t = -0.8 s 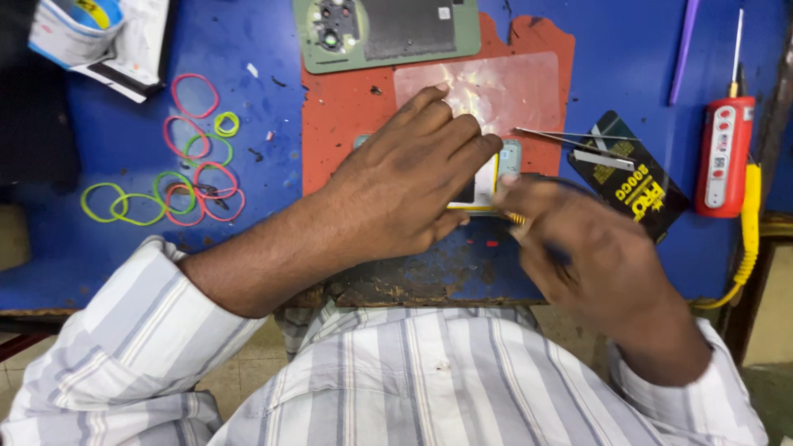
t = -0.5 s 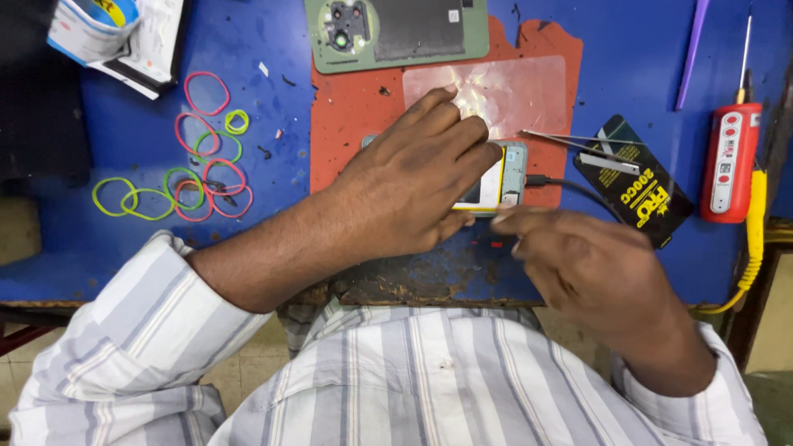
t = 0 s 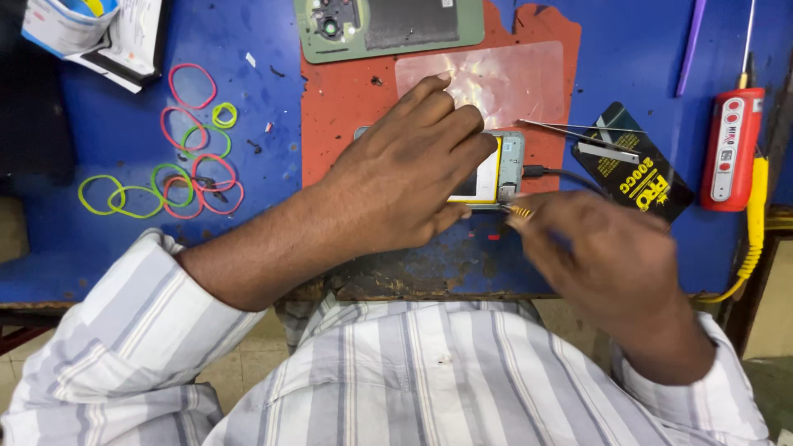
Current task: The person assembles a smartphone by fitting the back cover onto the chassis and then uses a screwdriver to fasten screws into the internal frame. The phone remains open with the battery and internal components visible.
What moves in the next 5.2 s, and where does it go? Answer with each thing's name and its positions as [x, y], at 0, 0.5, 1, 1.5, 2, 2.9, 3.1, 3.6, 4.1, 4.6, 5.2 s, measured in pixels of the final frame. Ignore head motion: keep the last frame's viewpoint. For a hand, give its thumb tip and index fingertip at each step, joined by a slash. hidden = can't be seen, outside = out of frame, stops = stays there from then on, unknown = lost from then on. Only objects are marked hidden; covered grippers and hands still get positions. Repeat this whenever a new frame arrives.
yellow precision screwdriver: [523, 212] [548, 132] [583, 22] outside [568, 44] [612, 56] [526, 118] [471, 166] [473, 162] [429, 183] [411, 182]
left hand: [460, 214]/[487, 146] [456, 217]/[489, 146] [367, 15]/outside [376, 9]/outside [456, 105]/[442, 85] [414, 42]/[411, 35] outside outside outside outside outside
right hand: [517, 219]/[548, 205] [515, 228]/[534, 216] [537, 44]/[599, 10] [499, 11]/outside [534, 57]/outside [553, 74]/[650, 36] [499, 128]/[559, 94] [447, 171]/[470, 145] [454, 167]/[479, 133] [415, 188]/[431, 170] [392, 199]/[412, 167]

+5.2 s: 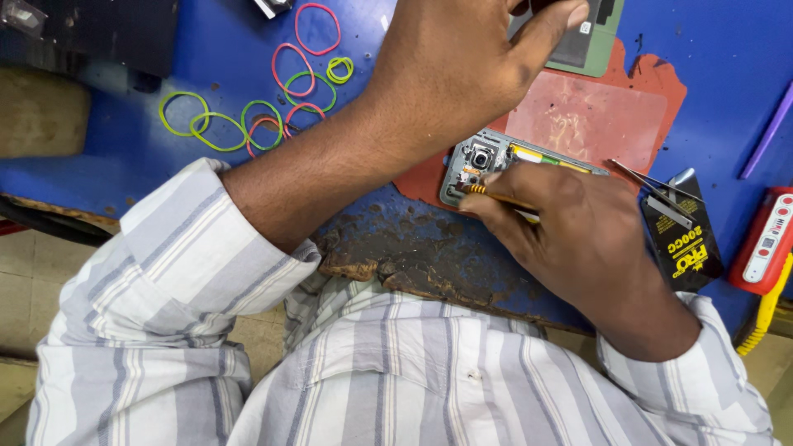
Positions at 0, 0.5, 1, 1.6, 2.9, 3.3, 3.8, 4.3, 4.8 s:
yellow precision screwdriver: [498, 196] [479, 191] hidden hidden [652, 132] [632, 127] [587, 145] [555, 138] [504, 133]
left hand: [576, 18]/[562, 3] [567, 14]/outside [565, 42]/[545, 27] [549, 58]/[524, 40] [542, 118]/[538, 105] [554, 116]/[547, 98] outside outside outside
right hand: [469, 206]/[509, 182] [460, 200]/[478, 191] [459, 217]/[463, 195] [450, 209]/[457, 192] [603, 137]/[689, 119] [593, 122]/[667, 106] [554, 148]/[612, 121] [528, 143]/[579, 116] [502, 137]/[531, 115]

